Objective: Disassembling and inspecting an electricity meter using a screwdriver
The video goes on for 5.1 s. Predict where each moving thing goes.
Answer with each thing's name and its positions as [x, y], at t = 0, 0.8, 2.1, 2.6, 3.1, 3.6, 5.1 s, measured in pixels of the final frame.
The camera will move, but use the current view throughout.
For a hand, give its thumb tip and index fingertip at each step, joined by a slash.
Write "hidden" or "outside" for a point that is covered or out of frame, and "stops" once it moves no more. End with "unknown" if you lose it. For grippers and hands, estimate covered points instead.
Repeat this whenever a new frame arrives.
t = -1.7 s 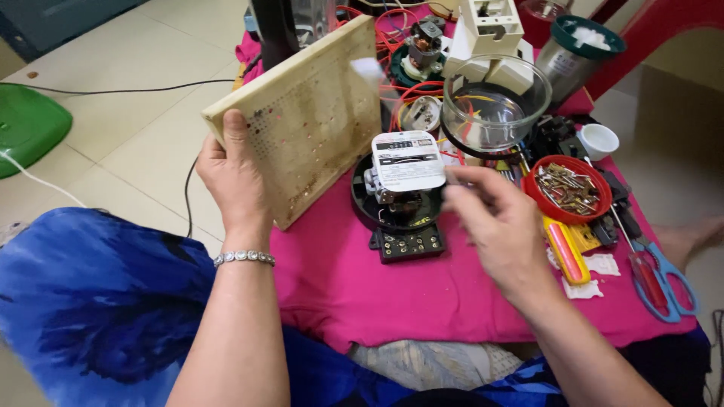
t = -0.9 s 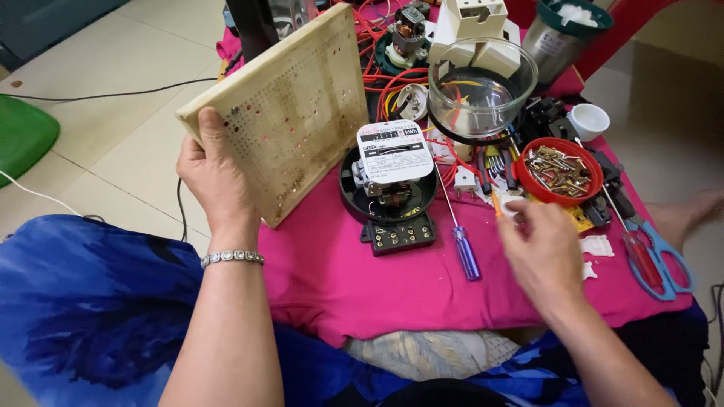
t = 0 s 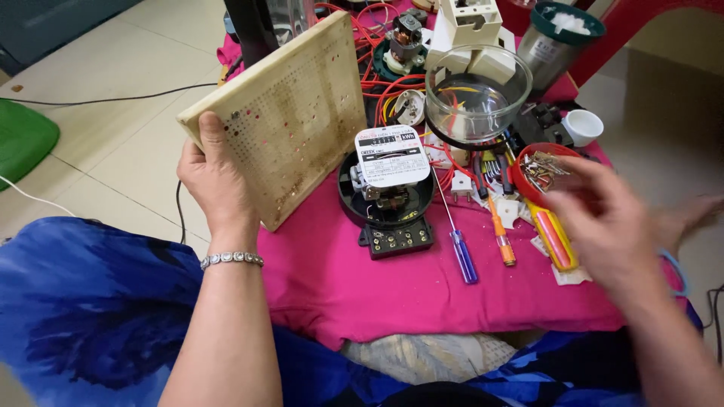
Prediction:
cream perforated mounting board: [290, 119] [287, 120] [289, 123] [292, 121] [297, 118] [301, 124] [325, 109]
long red-handled screwdriver: [571, 187] [339, 167] [331, 168] [340, 170] [349, 172] [355, 166] [398, 190]
left hand: [210, 119]/[231, 132] [218, 123]/[233, 146] [238, 123]/[237, 131] [243, 125]/[243, 135] [246, 124]/[246, 128] [252, 127]/[252, 132] [291, 141]/[287, 149]
right hand: [552, 200]/[561, 161] [386, 192]/[373, 171] [385, 179]/[378, 182] [393, 190]/[382, 197] [395, 208]/[394, 190] [404, 200]/[401, 173] [442, 231]/[439, 206]

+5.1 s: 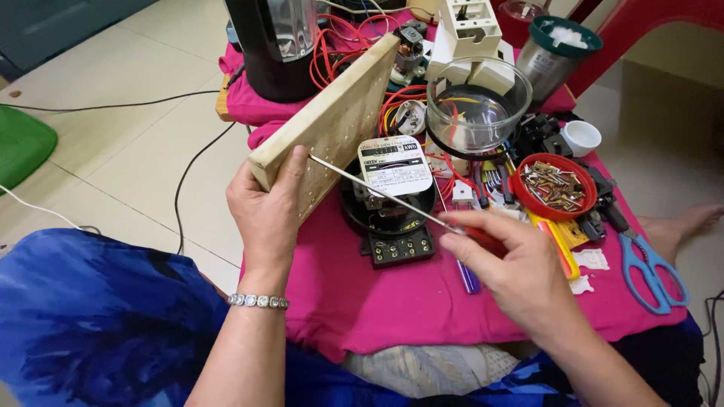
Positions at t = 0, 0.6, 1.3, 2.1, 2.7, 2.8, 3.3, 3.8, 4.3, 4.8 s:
long red-handled screwdriver: [409, 207] [410, 204] [404, 211] [402, 211] [401, 215] [404, 209] [405, 209] [405, 216] [398, 227] [396, 213]
left hand: [298, 154]/[293, 161] [298, 153]/[295, 158] [295, 150]/[292, 161] [300, 146]/[290, 155] [301, 147]/[291, 156] [303, 148]/[292, 155] [303, 147]/[293, 163] [300, 144]/[292, 159] [310, 152]/[302, 156] [293, 148]/[287, 146]
right hand: [450, 245]/[446, 220] [446, 246]/[447, 219] [448, 236]/[434, 252] [443, 232]/[428, 229] [438, 244]/[425, 246] [429, 253]/[434, 223] [431, 250]/[438, 219] [445, 243]/[434, 238] [437, 238]/[412, 262] [445, 235]/[418, 251]

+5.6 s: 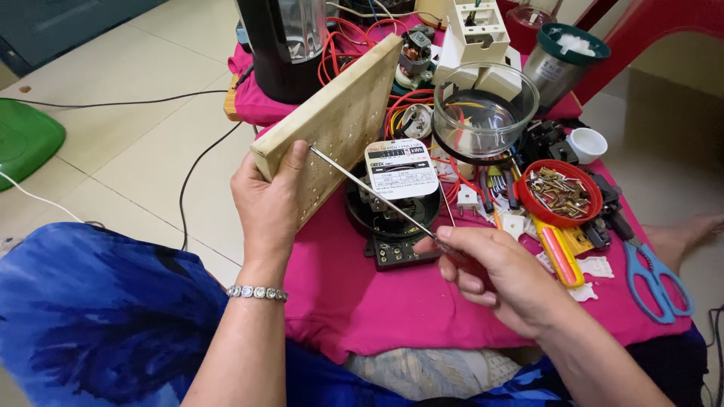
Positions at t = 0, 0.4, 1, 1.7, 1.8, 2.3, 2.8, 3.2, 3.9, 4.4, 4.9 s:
cream perforated mounting board: [334, 122] [334, 120] [331, 123] [331, 123] [331, 123] [331, 122] [339, 122] [371, 126] [373, 127] [375, 124] [355, 119]
long red-handled screwdriver: [402, 213] [403, 211] [413, 200] [409, 207] [409, 209] [402, 211] [419, 211] [393, 160] [398, 153] [392, 152] [467, 174]
left hand: [301, 147]/[297, 148] [301, 148]/[294, 145] [298, 149]/[293, 143] [299, 146]/[295, 145] [299, 147]/[295, 147] [296, 147]/[293, 144] [317, 147]/[301, 149] [364, 171]/[351, 170] [363, 177]/[351, 169] [366, 176]/[354, 169] [346, 157]/[325, 153]
right hand: [447, 232]/[420, 252] [447, 231]/[419, 246] [451, 241]/[444, 209] [439, 245]/[436, 223] [443, 238]/[429, 223] [439, 237]/[420, 229] [410, 263]/[409, 260] [379, 165]/[367, 186] [368, 174]/[369, 173] [370, 168]/[367, 177] [469, 181]/[468, 181]

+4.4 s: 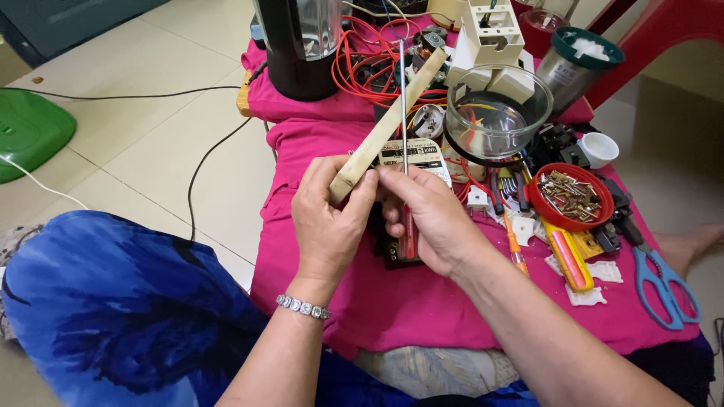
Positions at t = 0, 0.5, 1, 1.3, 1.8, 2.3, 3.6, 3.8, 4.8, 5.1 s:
cream perforated mounting board: [388, 124] [367, 119] [329, 128] [325, 123] [288, 111] [300, 106] [358, 154] [351, 160] [262, 137] [249, 136]
long red-handled screwdriver: [405, 153] [478, 176] [621, 188] [644, 213] [495, 193] [477, 234] [483, 277] stops
black electricity meter with white faceplate: [414, 167] [414, 167] [414, 167] [414, 167] [414, 167] [414, 167] [414, 167] [414, 167] [403, 201] [403, 202]
left hand: [378, 175]/[365, 168] [358, 156]/[337, 152] [288, 141]/[279, 144] [274, 134]/[266, 136] [205, 147]/[209, 157] [204, 150]/[225, 148] [226, 142]/[283, 135] [255, 144]/[284, 140] [190, 156]/[210, 140] [183, 152]/[198, 138]
right hand: [380, 168]/[377, 176] [478, 183]/[476, 184] [590, 200]/[590, 197] [620, 228]/[631, 217] [479, 216]/[477, 207] [481, 243]/[481, 221] [488, 171]/[461, 172] [478, 170]/[452, 174] [401, 210]/[433, 175] [444, 168]/[440, 185]

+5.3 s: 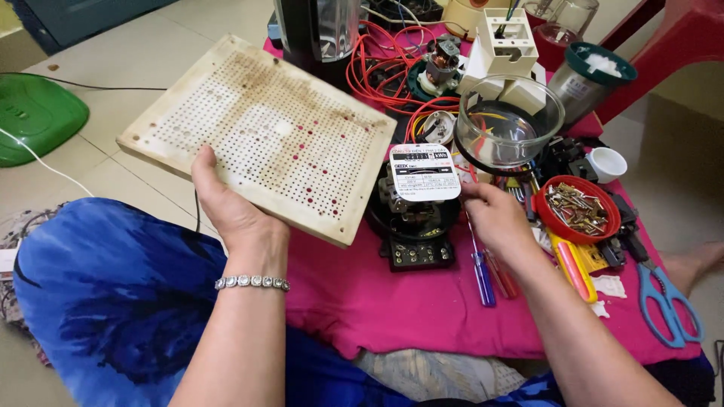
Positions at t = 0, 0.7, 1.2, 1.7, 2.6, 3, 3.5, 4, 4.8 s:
cream perforated mounting board: [267, 136] [262, 138] [268, 142] [352, 204] [355, 223] [347, 216] [339, 175] [356, 173] [353, 177]
black electricity meter with white faceplate: [419, 203] [418, 207] [463, 194] [484, 181] [440, 202] [428, 207] [419, 187] [377, 189] [392, 186]
left hand: [205, 145]/[215, 136] [201, 143]/[213, 138] [203, 150]/[222, 141] [311, 219]/[333, 217] [314, 176]/[293, 190] [292, 159]/[290, 173] [303, 151]/[294, 140] [290, 134]/[312, 145] [285, 137]/[315, 149]
right hand: [465, 204]/[459, 189] [446, 209]/[454, 207] [493, 214]/[496, 218] [518, 208]/[513, 221] [477, 219]/[477, 227] [468, 216]/[469, 227] [456, 193]/[453, 200] [415, 204]/[418, 195] [435, 169]/[420, 166]

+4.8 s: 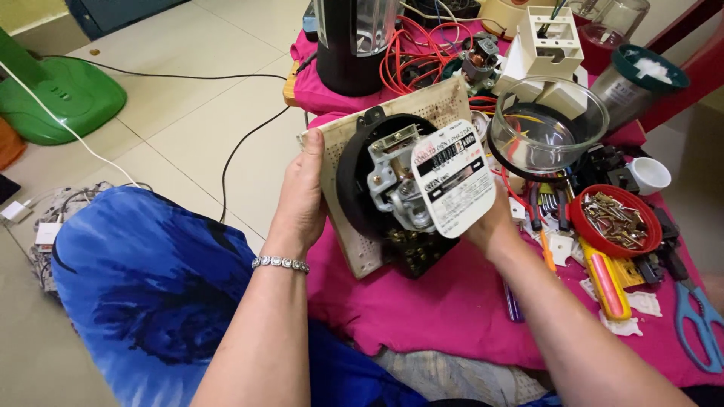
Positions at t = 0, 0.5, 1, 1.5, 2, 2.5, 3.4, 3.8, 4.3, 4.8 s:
cream perforated mounting board: [379, 175] [385, 179] [382, 176] [390, 176] [406, 201] [405, 214] stops
black electricity meter with white faceplate: [416, 187] [439, 184] [455, 182] [434, 193] [391, 207] [391, 205] [388, 199] stops
left hand: [314, 131]/[342, 145] [323, 130]/[349, 149] [342, 141]/[346, 161] [326, 132]/[344, 153] [315, 141]/[328, 159] [317, 145]/[324, 172] [340, 188]/[341, 186] [334, 187]/[338, 190] stops
right hand: [462, 171]/[446, 167] [474, 165]/[465, 141] [490, 141]/[493, 127] [468, 176]/[467, 156] [440, 217]/[432, 180] [429, 199]/[429, 193] [444, 195]/[438, 207] [430, 203]/[432, 208] stops

